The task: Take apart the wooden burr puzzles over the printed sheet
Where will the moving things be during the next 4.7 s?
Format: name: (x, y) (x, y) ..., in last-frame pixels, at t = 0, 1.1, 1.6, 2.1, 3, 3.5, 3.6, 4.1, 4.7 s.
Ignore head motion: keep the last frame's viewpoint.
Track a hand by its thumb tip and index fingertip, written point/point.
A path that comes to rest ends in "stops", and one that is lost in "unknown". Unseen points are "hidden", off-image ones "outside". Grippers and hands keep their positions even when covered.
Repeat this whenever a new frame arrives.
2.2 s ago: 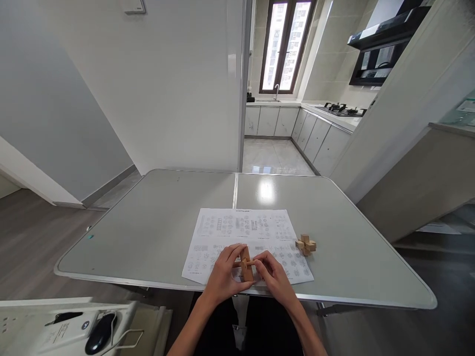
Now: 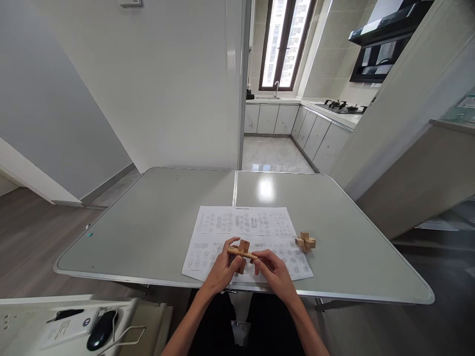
flat notched brown wooden piece: (243, 254) (250, 248) (262, 247) (256, 242) (246, 249) (218, 225) (212, 227) (203, 227) (206, 225)
flat slotted brown wooden piece: (242, 258) (248, 253) (258, 251) (256, 246) (242, 262) (242, 257) (243, 256) stops
flat notched brown wooden piece: (243, 254) (249, 253) (260, 251) (256, 249) (248, 257) stops
left hand: (240, 255)/(240, 239) (251, 262)/(240, 236) (265, 261)/(252, 239) (258, 258)/(249, 230) (248, 265)/(242, 236) (226, 232)/(211, 215) (219, 234)/(205, 218) (210, 232)/(198, 218) (234, 275)/(247, 239)
right hand: (255, 261)/(251, 257) (245, 266)/(244, 273) (253, 262)/(245, 261) (259, 253)/(254, 257) (250, 259)/(250, 268) (251, 257)/(250, 266) stops

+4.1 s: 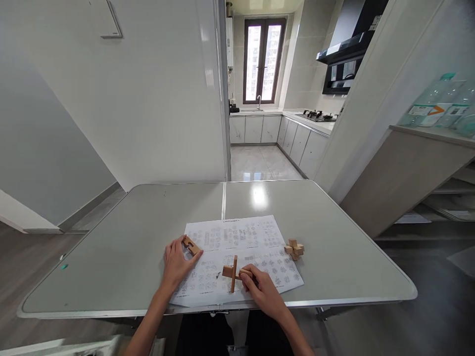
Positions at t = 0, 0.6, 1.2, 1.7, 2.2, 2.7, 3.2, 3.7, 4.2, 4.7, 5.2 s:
flat slotted brown wooden piece: (234, 274) (235, 273) (231, 278) (226, 281) (226, 283) (226, 280) (225, 278) (200, 270) (182, 261) (184, 254) (183, 253)
left hand: (199, 250)/(187, 236) (225, 296)/(236, 256) (229, 291)/(241, 259) (222, 296)/(237, 261) (219, 298)/(237, 261) (220, 296)/(237, 261) (218, 295)/(236, 261) (202, 283)/(204, 251) (191, 264)/(180, 246) (192, 257)/(181, 241) (233, 271)/(236, 271)

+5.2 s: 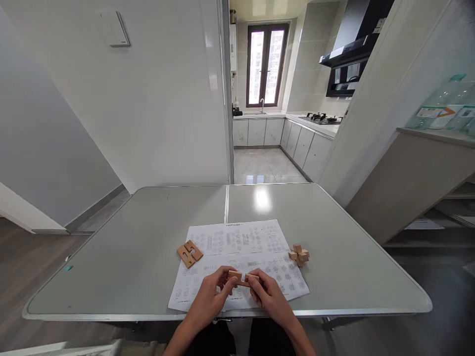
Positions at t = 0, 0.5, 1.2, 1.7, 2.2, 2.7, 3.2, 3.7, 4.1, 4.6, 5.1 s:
flat notched brown wooden piece: (240, 280) (190, 267) (178, 265) stops
pale notched wooden block: (298, 255) (298, 255) (298, 255) (298, 255) (298, 255) (298, 255) (298, 255) (298, 255) (298, 255) (293, 248) (291, 247)
pale notched wooden block: (298, 255) (298, 255) (298, 255) (298, 255) (298, 255) (298, 255) (298, 255) (298, 255) (298, 255) (293, 248) (291, 247)
pale numbered wooden block: (298, 255) (298, 255) (298, 255) (298, 255) (298, 255) (298, 255) (298, 255) (298, 255) (298, 255) (293, 248) (291, 247)
left hand: (236, 277)/(239, 276) (179, 260)/(181, 261) (170, 255)/(172, 254) (166, 261)/(166, 257) stops
right hand: (250, 277)/(247, 287) (250, 277)/(246, 285) (250, 277)/(246, 285) (251, 275)/(248, 283) (308, 259)/(312, 258) (301, 261)/(307, 262) (299, 256)/(301, 262) (297, 258)/(301, 264) (297, 255)/(303, 259) (297, 253)/(304, 257) (299, 250)/(300, 254)

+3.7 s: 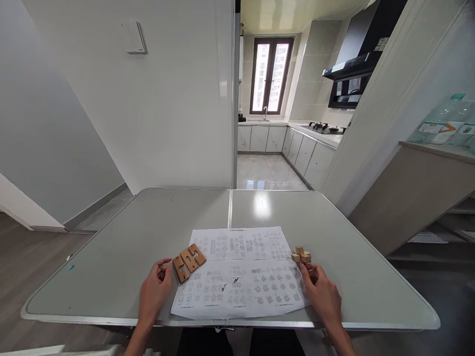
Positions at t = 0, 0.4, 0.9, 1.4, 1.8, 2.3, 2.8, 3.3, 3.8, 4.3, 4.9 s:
pale notched wooden block: (301, 256) (301, 256) (301, 256) (299, 254) (274, 284) (258, 314) (256, 318) (256, 319) (259, 324) (259, 336) (256, 331)
pale notched wooden block: (301, 256) (301, 256) (301, 256) (300, 254) (275, 281) (259, 307) (259, 312) (258, 310) (260, 315) (262, 327) (258, 320)
pale numbered wooden block: (301, 256) (301, 256) (301, 256) (300, 254) (275, 283) (260, 311) (258, 316) (257, 315) (256, 319) (253, 329) (251, 322)
left hand: (171, 264)/(171, 262) (172, 264)/(171, 263) (172, 264)/(171, 263) (170, 263)/(170, 262) (213, 292)/(211, 282) (258, 343)/(251, 294) (249, 353)/(246, 297) (248, 352)/(246, 302) outside/(253, 309) outside/(257, 317) outside/(253, 315)
right hand: (303, 267)/(306, 273) (303, 263)/(308, 267) (303, 261)/(309, 266) (305, 258)/(305, 263) (280, 291)/(275, 293) (263, 321)/(256, 321) (264, 323)/(256, 320) (266, 326)/(255, 321) (270, 332)/(260, 327) (272, 338)/(261, 333) (271, 334)/(264, 323)

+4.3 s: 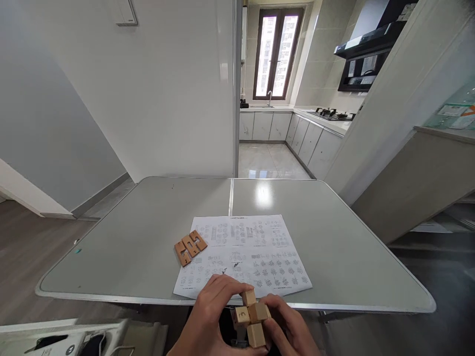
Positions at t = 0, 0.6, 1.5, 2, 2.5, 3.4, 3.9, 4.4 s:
pale notched wooden block: (254, 318) (251, 313) (248, 305) (248, 298) (243, 297) (243, 265) stops
pale notched wooden block: (257, 312) (253, 305) (247, 298) (245, 291) (241, 290) (223, 273) (230, 281) (235, 282)
pale numbered wooden block: (247, 314) (245, 307) (241, 299) (239, 291) (236, 288) (223, 273) (231, 282) (237, 283)
left hand: (256, 350)/(253, 299) (253, 340)/(250, 297) (251, 330)/(248, 294) (245, 291)/(248, 275) (242, 286)/(248, 273) (218, 263)/(225, 261) (224, 270)/(231, 268) (240, 282)/(244, 275)
right hand: (268, 318)/(257, 313) (267, 315)/(261, 304) (261, 307)/(255, 297) (258, 300)/(251, 289) (248, 316)/(248, 288) (245, 276)/(248, 257) (241, 277)/(235, 273) (246, 280)/(237, 281)

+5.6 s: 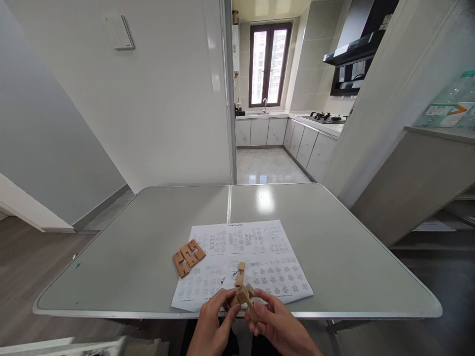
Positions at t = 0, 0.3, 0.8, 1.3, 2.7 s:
pale notched wooden block: (240, 274) (240, 274) (240, 274) (241, 274) (204, 238)
pale notched wooden block: (240, 298) (222, 280) (227, 271) (234, 273) (200, 235)
pale numbered wooden block: (249, 304) (246, 284) (252, 281) (249, 276) (206, 241)
left hand: (240, 301)/(245, 296) (226, 286)/(223, 277) (228, 275)/(228, 269) (239, 295)/(238, 263) (211, 242)/(203, 234)
right hand: (257, 303)/(248, 299) (256, 290)/(255, 292) (254, 269)/(254, 278) (252, 270)/(248, 265) (256, 268)/(251, 265)

